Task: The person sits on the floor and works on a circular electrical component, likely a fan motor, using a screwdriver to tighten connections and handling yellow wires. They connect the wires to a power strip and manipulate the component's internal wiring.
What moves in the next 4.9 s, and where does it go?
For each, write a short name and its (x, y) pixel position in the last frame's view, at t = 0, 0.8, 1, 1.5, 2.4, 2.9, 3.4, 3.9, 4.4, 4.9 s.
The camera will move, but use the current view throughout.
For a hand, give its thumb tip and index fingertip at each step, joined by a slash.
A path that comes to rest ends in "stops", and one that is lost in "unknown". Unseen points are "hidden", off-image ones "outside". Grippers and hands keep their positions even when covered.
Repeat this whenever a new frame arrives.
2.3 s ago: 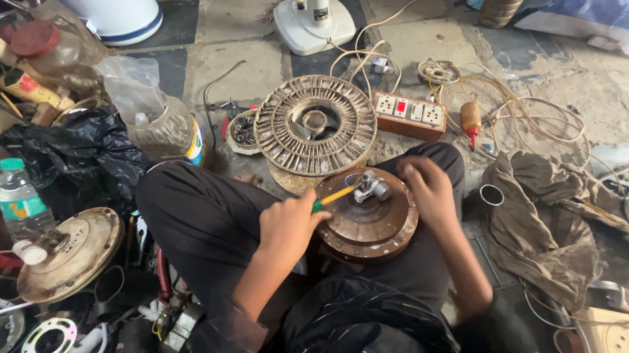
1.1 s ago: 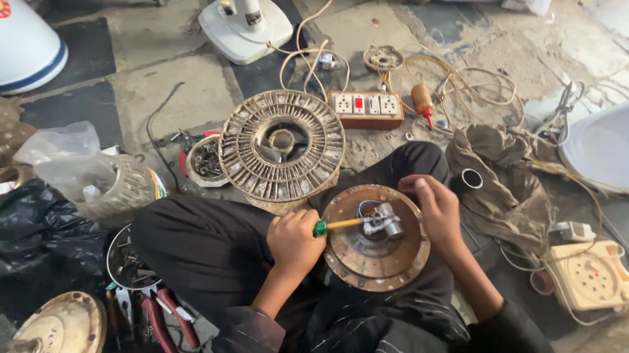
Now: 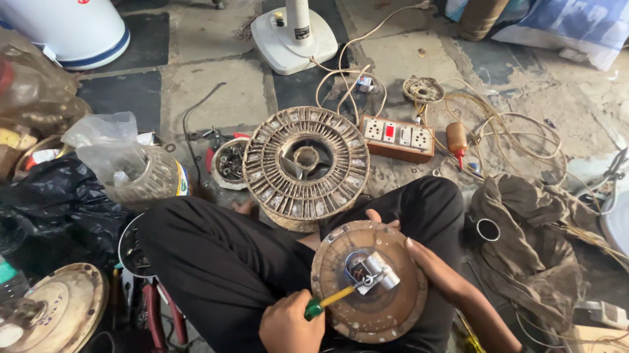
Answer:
round brown fan motor: (369, 281) (314, 168) (302, 152) (296, 150) stops
green-handled screwdriver: (323, 303) (281, 201) (261, 195) (230, 185) (165, 164) hidden hidden hidden hidden (232, 159)
yellow test wires with plug: (486, 118) (486, 118) (486, 118) (486, 118) (489, 109) (471, 125) (517, 149) (452, 166) (428, 168) (418, 181)
silver cylindrical capacitor: (383, 272) (328, 142) (307, 123) stops
left hand: (318, 303)/(307, 306) (265, 182)/(255, 189) (257, 167)/(243, 164) unknown
right hand: (410, 240)/(392, 235) (367, 140)/(353, 139) (347, 122)/(336, 122) (365, 126)/(361, 121) (491, 101)/(483, 100) (462, 121)/(463, 121) (529, 132)/(535, 130) (447, 169)/(453, 169) (430, 179)/(441, 170) (448, 111)/(447, 120)

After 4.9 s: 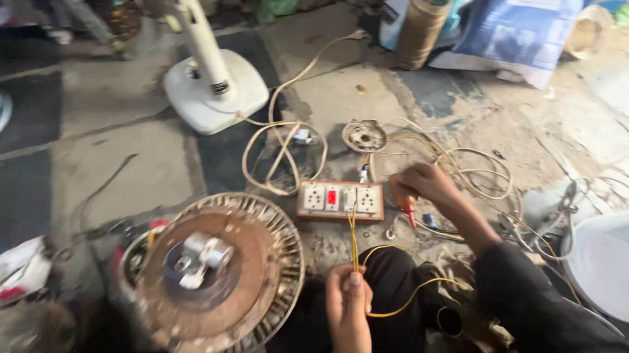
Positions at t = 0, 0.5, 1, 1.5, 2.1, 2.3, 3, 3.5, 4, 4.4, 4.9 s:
yellow test wires with plug: (378, 270) (366, 263) (366, 267) (368, 272) outside outside outside outside outside outside outside
left hand: (355, 275)/(363, 271) (351, 261)/(347, 262) (338, 261)/(347, 265) (346, 263)/(349, 269) outside outside outside (235, 352)/(250, 339) outside/(248, 341) outside/(249, 343) outside/(247, 347)
right hand: (401, 178)/(401, 186) (386, 163)/(381, 163) (386, 199)/(383, 187) (381, 203)/(389, 178) (361, 349)/(348, 342) outside outside/(281, 347) (281, 347)/(281, 334) (259, 343)/(257, 330) (244, 339)/(238, 326) (243, 336)/(239, 322)

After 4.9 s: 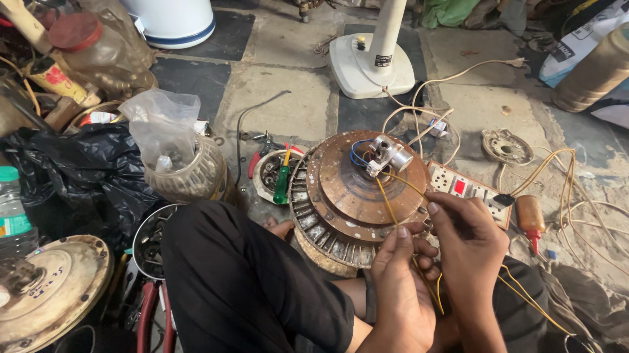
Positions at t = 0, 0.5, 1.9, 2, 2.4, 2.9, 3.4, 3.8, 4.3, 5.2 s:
yellow test wires with plug: (438, 277) (437, 278) (434, 276) (433, 277) (433, 276) (430, 282) (443, 277) (452, 280) (449, 278) (417, 289)
left hand: (403, 228)/(420, 226) (404, 227)/(421, 224) (399, 227)/(416, 225) (400, 227)/(417, 223) (400, 226)/(418, 223) (398, 227)/(417, 223) (406, 250)/(426, 255) (419, 257)/(440, 266) (419, 255)/(440, 264) (399, 253)/(417, 240)
right hand: (432, 209)/(434, 195) (431, 210)/(432, 197) (429, 210)/(428, 197) (429, 210)/(428, 197) (429, 210)/(428, 197) (425, 215)/(424, 203) (468, 228)/(470, 215) (482, 230)/(483, 218) (484, 233)/(485, 219) (438, 264)/(444, 256)

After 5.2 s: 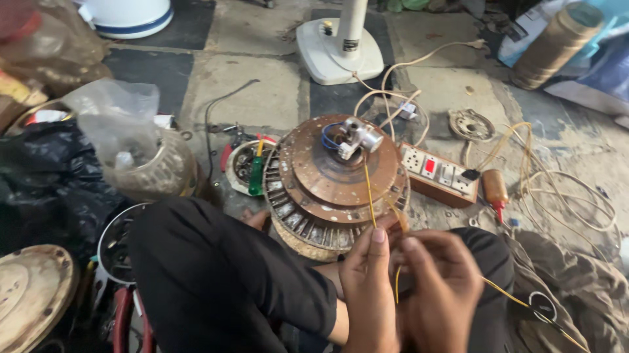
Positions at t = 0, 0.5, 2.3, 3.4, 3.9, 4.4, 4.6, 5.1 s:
round brown fan motor: (338, 168) (338, 168) (338, 168) (338, 168) (350, 174) (351, 172) (353, 174) (357, 173)
yellow test wires with plug: (398, 268) (417, 254) (540, 174) stops
yellow tester screwdriver: hidden hidden hidden (476, 304) (488, 304) (519, 292) (516, 281) (449, 204)
silver cylindrical capacitor: (364, 135) (364, 135) (364, 135) (377, 138) (377, 140) (375, 136) (376, 139) (382, 139)
left hand: (379, 233)/(396, 220) (386, 238)/(402, 250) (354, 75)/(359, 98) (376, 142)/(394, 125) (413, 112)/(389, 152) (409, 77)/(388, 142) (417, 90)/(384, 147) (325, 40)/(351, 73)
right hand: (417, 242)/(422, 233) (505, 200)/(500, 196) (521, 350)/(538, 347) (490, 318)/(497, 305) (502, 317)/(507, 309) (539, 308)/(539, 299) (537, 293)/(532, 282) (447, 213)/(439, 205)

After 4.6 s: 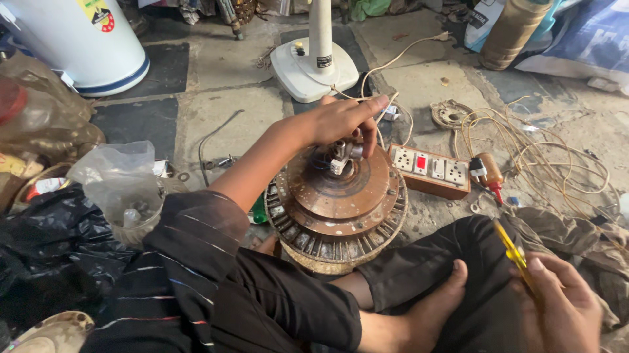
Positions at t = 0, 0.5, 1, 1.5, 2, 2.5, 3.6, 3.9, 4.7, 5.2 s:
yellow tester screwdriver: (514, 255) (435, 196) (393, 85) (386, 82) (448, 64) (376, 100) (438, 148) (458, 164) (398, 131) (375, 101)
silver cylindrical capacitor: (354, 150) (360, 148) (352, 150) (340, 142) (335, 143) (336, 141) (367, 162) (362, 157) (340, 133) (336, 127)
left hand: (381, 99)/(363, 156) (286, 69)/(318, 93) (293, 121)/(315, 138) (288, 116)/(316, 137) (294, 115)/(315, 128) (319, 132)/(326, 134) (279, 108)/(306, 122) (267, 111)/(297, 123) (302, 113)/(319, 121) (314, 116)/(329, 120)
right hand: (535, 264)/(529, 253) (435, 205)/(426, 199) (386, 79)/(376, 91) (370, 79)/(366, 92) (437, 62)/(433, 73) (364, 96)/(361, 101) (388, 133)/(404, 127) (404, 178)/(433, 163) (372, 145)/(377, 136) (358, 127)/(362, 120)

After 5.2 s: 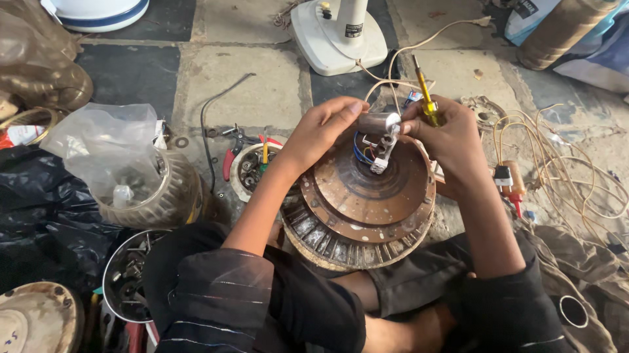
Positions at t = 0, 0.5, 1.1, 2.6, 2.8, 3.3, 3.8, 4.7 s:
round brown fan motor: (368, 184) (363, 182) (362, 182) (405, 184) (399, 182) (401, 184) (395, 186) (384, 190)
yellow tester screwdriver: (427, 100) (415, 108) (410, 87) (422, 207) (422, 205) (426, 205) (424, 208) (401, 217)
silver cylindrical capacitor: (376, 124) (353, 109) (331, 162) hidden (356, 152) (360, 165) hidden hidden
left hand: (356, 107)/(367, 113) (358, 113)/(351, 106) (348, 124)/(343, 127) (405, 187)/(392, 174) (397, 190)/(385, 181) (398, 192)/(389, 186) (395, 192)/(386, 189) (374, 180)/(358, 184)
right hand: (400, 127)/(405, 119) (395, 131)/(399, 124) (402, 102)/(396, 113) (431, 218)/(430, 202) (433, 218)/(428, 201) (441, 214)/(428, 203) (440, 207)/(418, 218) (414, 219)/(401, 228)

